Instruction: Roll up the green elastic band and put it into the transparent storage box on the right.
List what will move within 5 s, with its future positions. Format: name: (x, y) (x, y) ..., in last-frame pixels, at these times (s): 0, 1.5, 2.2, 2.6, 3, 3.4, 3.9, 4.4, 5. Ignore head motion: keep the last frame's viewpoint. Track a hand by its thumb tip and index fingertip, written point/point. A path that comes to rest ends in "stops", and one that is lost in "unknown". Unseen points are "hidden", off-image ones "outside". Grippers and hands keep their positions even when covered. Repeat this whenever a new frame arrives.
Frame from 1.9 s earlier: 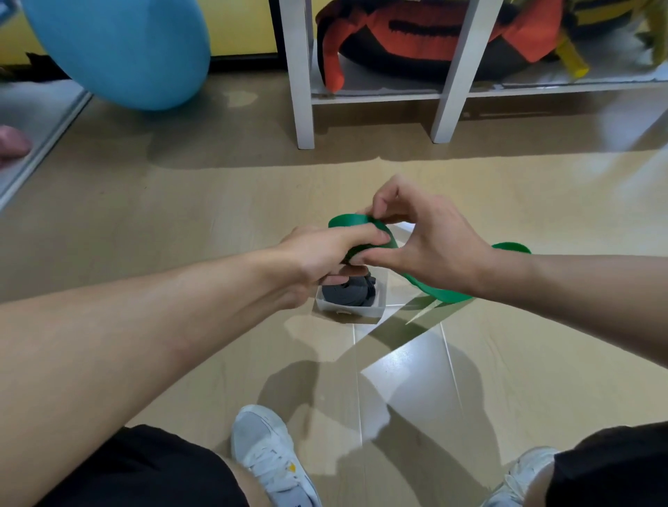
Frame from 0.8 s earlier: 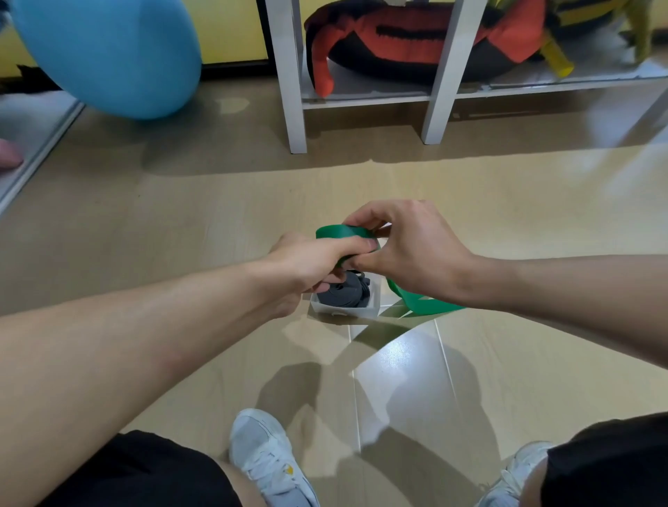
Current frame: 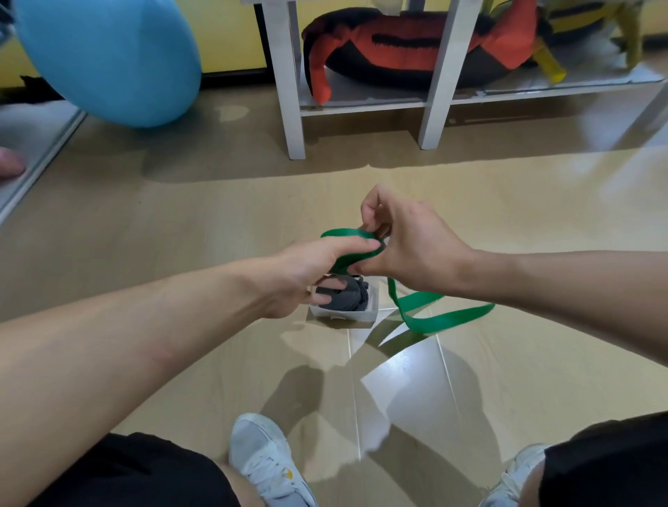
green elastic band: (352, 247) (356, 245) (356, 252) (356, 257) (351, 228) (354, 240) (353, 230) (348, 239) (352, 237)
left hand: (378, 249)/(367, 255) (382, 237)/(379, 244) (381, 237)/(378, 246) (383, 240)/(382, 249) (358, 206)/(372, 228) (399, 244)/(377, 253) (370, 216)/(370, 229) (387, 253)/(368, 262) (369, 221)/(374, 236)
right hand: (352, 270)/(366, 229) (348, 267)/(355, 222) (357, 269)/(365, 241) (354, 273)/(365, 240) (362, 246)/(382, 213) (361, 264)/(368, 235) (359, 251)/(368, 222) (354, 267)/(349, 241) (361, 257)/(371, 232)

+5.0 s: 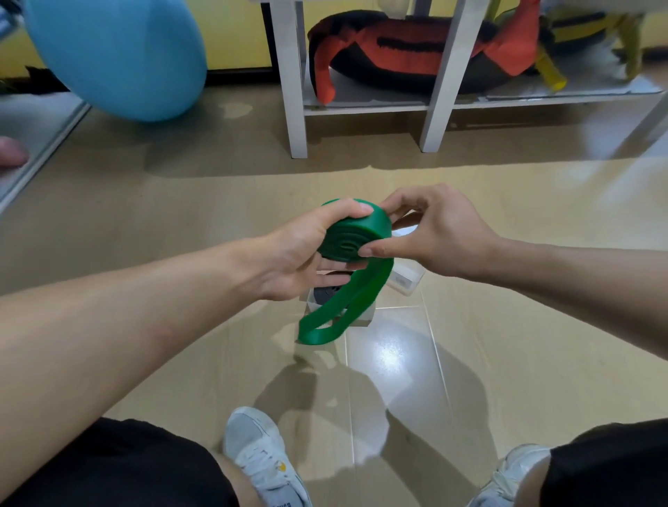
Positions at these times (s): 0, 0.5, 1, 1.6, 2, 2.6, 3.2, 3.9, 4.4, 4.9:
left hand: (369, 216)/(374, 232) (387, 235)/(370, 237) (366, 209)/(369, 225) (385, 222)/(366, 228) (369, 210)/(370, 231) (380, 216)/(364, 220) (369, 216)/(367, 230) (373, 204)/(360, 221) (369, 206)/(367, 228) (393, 247)/(371, 257)
right hand: (361, 251)/(371, 227) (343, 257)/(343, 221) (366, 246)/(382, 224) (343, 248)/(355, 212) (358, 245)/(367, 222) (352, 241)/(350, 189) (363, 240)/(362, 206) (362, 241)/(362, 193) (364, 247)/(386, 211) (357, 260)/(354, 228)

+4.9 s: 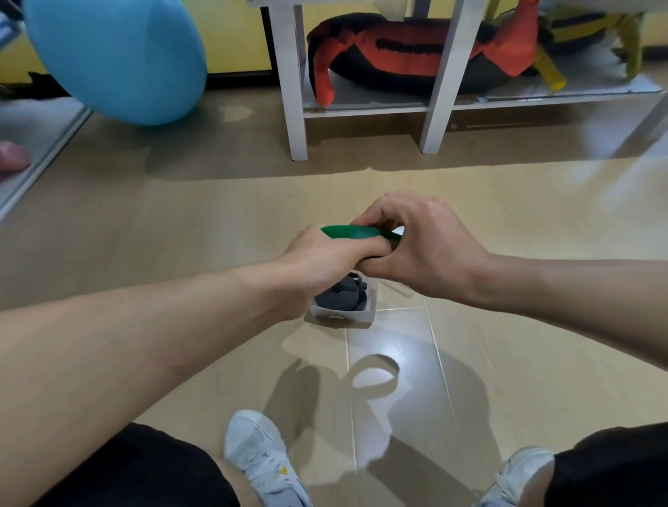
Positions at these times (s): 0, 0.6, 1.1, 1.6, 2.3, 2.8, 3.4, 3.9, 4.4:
green elastic band: (353, 233) (367, 242) (367, 259) (364, 249) (356, 272) (362, 282) (345, 272) (357, 276) (367, 287)
left hand: (391, 250)/(370, 259) (379, 225)/(377, 242) (368, 290)/(359, 259) (351, 270)/(357, 250) (341, 297)/(332, 265) (376, 306)/(370, 262) (340, 293)/(339, 273) (345, 289)/(354, 265) (357, 298)/(365, 280)
right hand: (356, 262)/(352, 230) (379, 253)/(372, 219) (363, 282)/(352, 244) (389, 244)/(402, 221) (379, 282)/(379, 246) (367, 289)/(367, 262) (379, 275)/(355, 229) (391, 280)/(369, 232) (402, 270)/(378, 237)

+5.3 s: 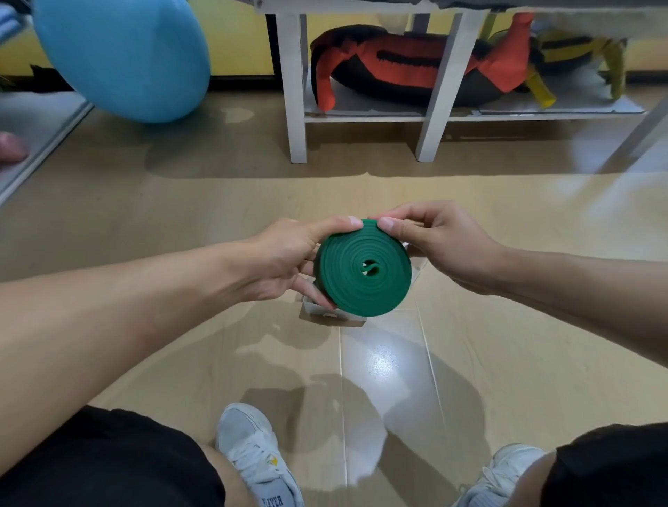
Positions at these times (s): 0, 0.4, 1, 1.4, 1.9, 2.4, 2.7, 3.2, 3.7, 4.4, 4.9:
green elastic band: (364, 269) (343, 259) (322, 234) (397, 210) (391, 255) (405, 274) (407, 271) (394, 268) (384, 273) stops
transparent storage box with white-lined lid: (416, 268) (416, 268) (416, 268) (416, 268) (416, 268) (416, 268) (395, 225) (388, 232) (382, 238) stops
translucent storage box containing a black band: (329, 310) (329, 310) (329, 310) (329, 310) (340, 273) (318, 261) (319, 267) stops
left hand: (362, 228)/(358, 245) (356, 210)/(343, 238) (343, 193)/(330, 218) (368, 225)/(358, 236) (358, 306)/(372, 298) (356, 279)/(356, 269) (364, 302)/(368, 304) (364, 306)/(377, 311) (365, 308)/(365, 312) (365, 304)/(371, 307) (370, 304)/(378, 301)
right hand: (382, 221)/(371, 228) (368, 311)/(345, 197) (341, 280)/(334, 177) (406, 251)/(389, 187) (401, 295)/(389, 266) (424, 318)/(399, 291) (419, 317)/(402, 286) (397, 318)/(395, 271) (389, 326)/(387, 280) (380, 328)/(394, 286) (383, 326)/(387, 279)

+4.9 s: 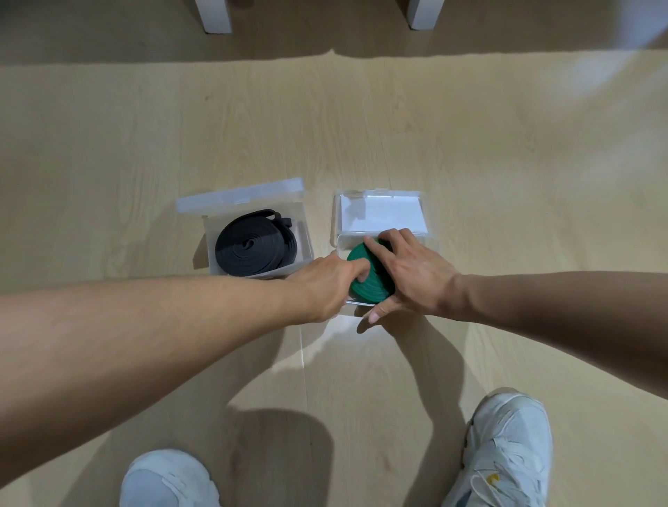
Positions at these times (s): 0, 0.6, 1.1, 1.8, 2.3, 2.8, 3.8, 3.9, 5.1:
green elastic band: (373, 272) (375, 270) (382, 271) (384, 265) (388, 263) (388, 263) hidden hidden hidden
transparent storage box with white-lined lid: (378, 243) (380, 242) (384, 245) (380, 243) (386, 237) (390, 249) (380, 251) (380, 251) (380, 214)
left hand: (343, 287)/(355, 282) (338, 283)/(348, 288) (341, 280)/(358, 272) (355, 295)/(354, 283) (342, 284)/(340, 286) (381, 295)/(373, 271) (341, 294)/(355, 250) (339, 284)/(356, 248) (276, 208)/(254, 148)
right hand: (364, 325)/(368, 241) (366, 304)/(370, 247) (385, 292)/(408, 251) (388, 278)/(393, 253) (428, 183)/(418, 203) (411, 203)/(422, 226) (393, 270)/(398, 273) (392, 272)/(397, 274) (342, 213)/(339, 186)

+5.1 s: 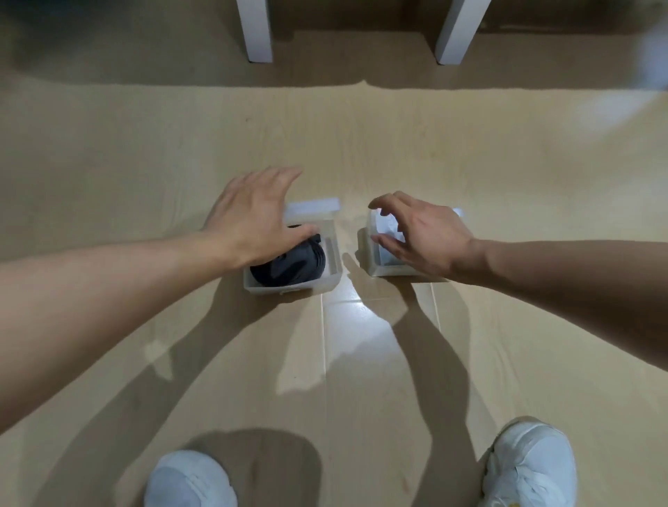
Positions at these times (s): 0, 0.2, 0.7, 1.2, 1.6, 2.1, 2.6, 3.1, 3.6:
left hand: (315, 224)/(298, 168) (285, 296)/(290, 233) (284, 291)/(275, 245) (290, 293)/(281, 232) (291, 293)/(279, 234) (291, 291)/(280, 241) (289, 292)/(280, 242) (292, 294)/(282, 244) (302, 296)/(284, 241)
right hand: (375, 233)/(373, 207) (343, 243)/(339, 204) (308, 292)/(303, 238) (305, 294)/(287, 221) (306, 288)/(285, 218) (303, 286)/(288, 235) (301, 289)/(286, 231) (308, 297)/(283, 229) (307, 301)/(282, 226)

